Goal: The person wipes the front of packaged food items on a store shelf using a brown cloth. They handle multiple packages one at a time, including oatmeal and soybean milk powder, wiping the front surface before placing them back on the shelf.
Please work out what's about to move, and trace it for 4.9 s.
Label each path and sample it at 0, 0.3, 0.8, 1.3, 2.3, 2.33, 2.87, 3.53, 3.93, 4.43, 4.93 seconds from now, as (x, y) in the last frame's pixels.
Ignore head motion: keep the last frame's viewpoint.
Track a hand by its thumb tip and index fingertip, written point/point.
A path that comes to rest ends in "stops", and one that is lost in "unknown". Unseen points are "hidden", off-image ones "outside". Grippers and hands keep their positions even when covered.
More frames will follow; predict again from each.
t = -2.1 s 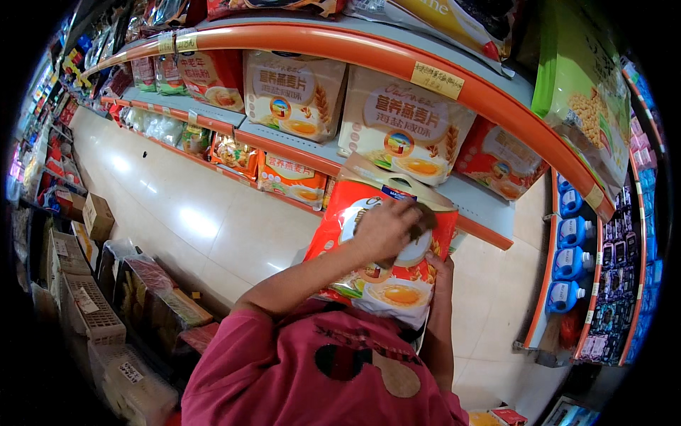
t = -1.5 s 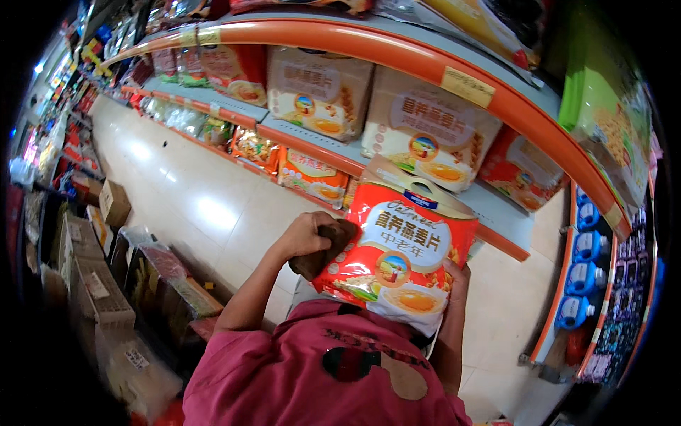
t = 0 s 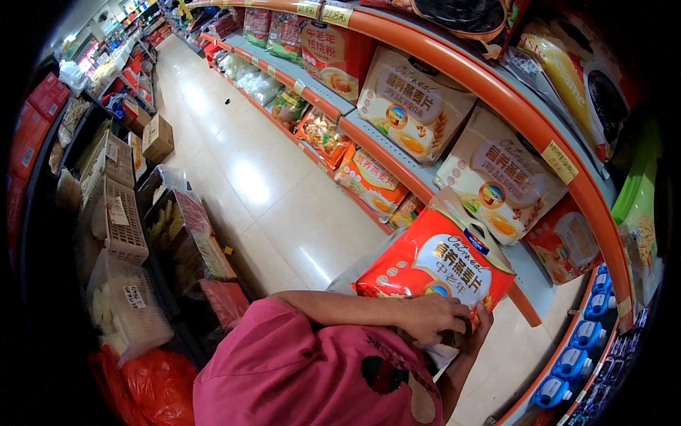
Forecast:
red and white oatmeal bag: (442, 273) (446, 277) (443, 284) (434, 280) (437, 277) (438, 276) (455, 277) (460, 255) (461, 255) (463, 230) (461, 251)
brown cloth: (451, 332) (433, 288) (422, 266) (416, 248) (381, 240) (380, 240) (382, 242) (376, 239) (375, 223) (514, 277) (413, 196)
left hand: (437, 340)/(459, 332) (430, 290)/(451, 275) (420, 266)/(436, 248) (409, 255)/(420, 234) (387, 228)/(401, 242) (386, 228)/(400, 243) (382, 230)/(406, 229) (373, 229)/(397, 209) (372, 215)/(385, 188) (480, 289)/(514, 264) (403, 195)/(413, 161)
right hand: (483, 306)/(475, 293) (480, 304)/(477, 292) (475, 306)/(479, 292) (470, 305)/(480, 292) (470, 303)/(482, 289) (471, 303)/(483, 289) (472, 322)/(495, 300) (477, 308)/(516, 283) (477, 305)/(511, 286) (473, 301)/(506, 287) (475, 307)/(509, 289)

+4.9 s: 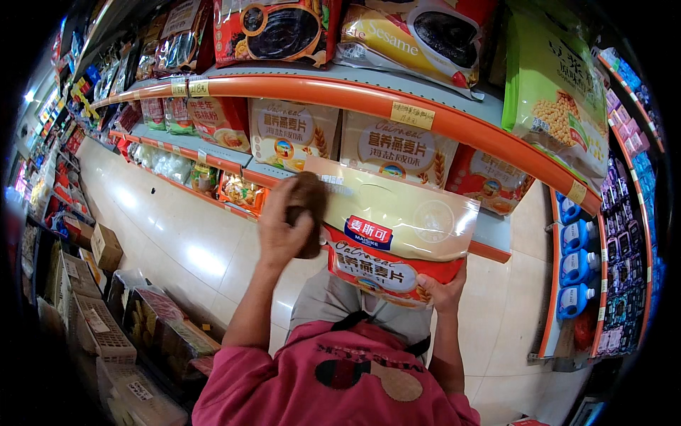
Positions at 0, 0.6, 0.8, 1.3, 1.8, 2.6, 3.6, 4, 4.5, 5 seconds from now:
red and white oatmeal bag: (381, 236) (382, 238) (381, 239) (379, 241) (373, 243) (363, 275) (355, 285) (335, 250) (370, 279) (363, 266)
brown cloth: (309, 211) (302, 239) (304, 244) (299, 251) (294, 256) (280, 283) (279, 205) (436, 300) (277, 276) (250, 291)
left hand: (301, 214)/(295, 183) (299, 228)/(293, 198) (303, 231)/(302, 196) (300, 235)/(305, 217) (293, 240)/(299, 220) (287, 264)/(292, 251) (270, 210)/(292, 180) (394, 309)/(422, 294) (263, 275)/(279, 271) (276, 287)/(282, 249)
right hand: (419, 277)/(448, 245) (419, 280)/(450, 245) (420, 281)/(450, 245) (418, 288)/(446, 253) (420, 283)/(445, 245) (412, 313)/(445, 263) (407, 325)/(417, 332) (410, 312)/(432, 316) (422, 314)/(433, 317) (425, 309)/(453, 275)

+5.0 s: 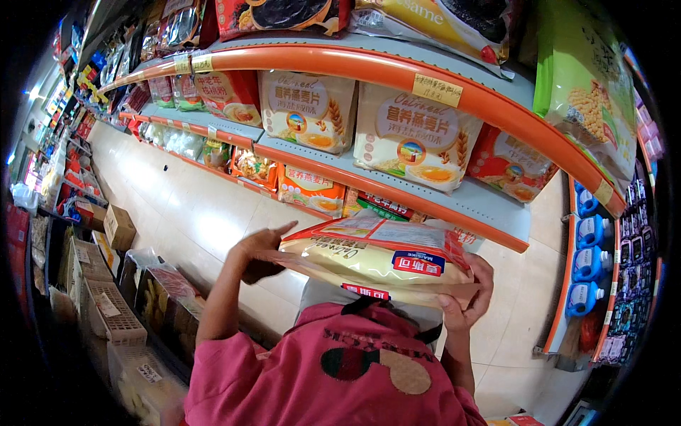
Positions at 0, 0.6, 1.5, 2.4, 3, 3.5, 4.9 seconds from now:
red and white oatmeal bag: (378, 253) (380, 248) (410, 206) (531, 205) (511, 196) (512, 189) (512, 189)
brown cloth: (261, 269) (300, 279) (315, 248) (462, 185) (455, 199) (422, 246) (368, 58)
left hand: (287, 266)/(295, 226) (315, 262)/(315, 242) (325, 239)/(338, 213) (475, 180)/(476, 170) (464, 195)/(458, 168) (428, 243)/(433, 227) (362, 77)/(355, 46)
right hand: (440, 301)/(471, 266) (429, 259)/(450, 234) (436, 249)/(459, 229) (548, 207)/(549, 201) (515, 210)/(538, 220) (454, 274)/(460, 270) (426, 272)/(444, 255)

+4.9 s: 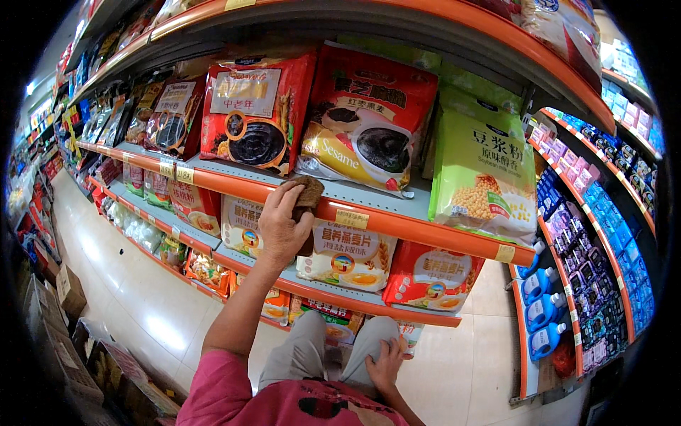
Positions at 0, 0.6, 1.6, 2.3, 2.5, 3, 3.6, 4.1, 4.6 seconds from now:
brown cloth: (305, 195) (340, 145) (347, 144) stops
left hand: (301, 209)/(297, 185) (336, 164)/(334, 134) (352, 169)/(342, 138) stops
right hand: (369, 359)/(383, 342) (402, 327)/(405, 312) (402, 398)/(380, 418) (449, 360)/(419, 393) (442, 374)/(402, 413) (442, 382)/outside (440, 364)/outside (384, 396)/outside (308, 423)/outside

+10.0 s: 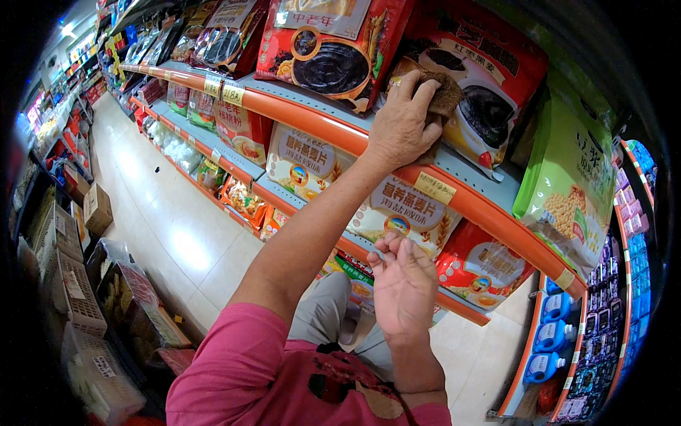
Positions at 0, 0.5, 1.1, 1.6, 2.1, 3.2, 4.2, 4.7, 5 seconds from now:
brown cloth: (442, 95) (444, 97) (431, 133) (431, 137) (434, 123) (436, 104) (447, 92) (448, 94) (432, 94)
right hand: (409, 242)/(396, 246) (328, 316)/(316, 311) unknown

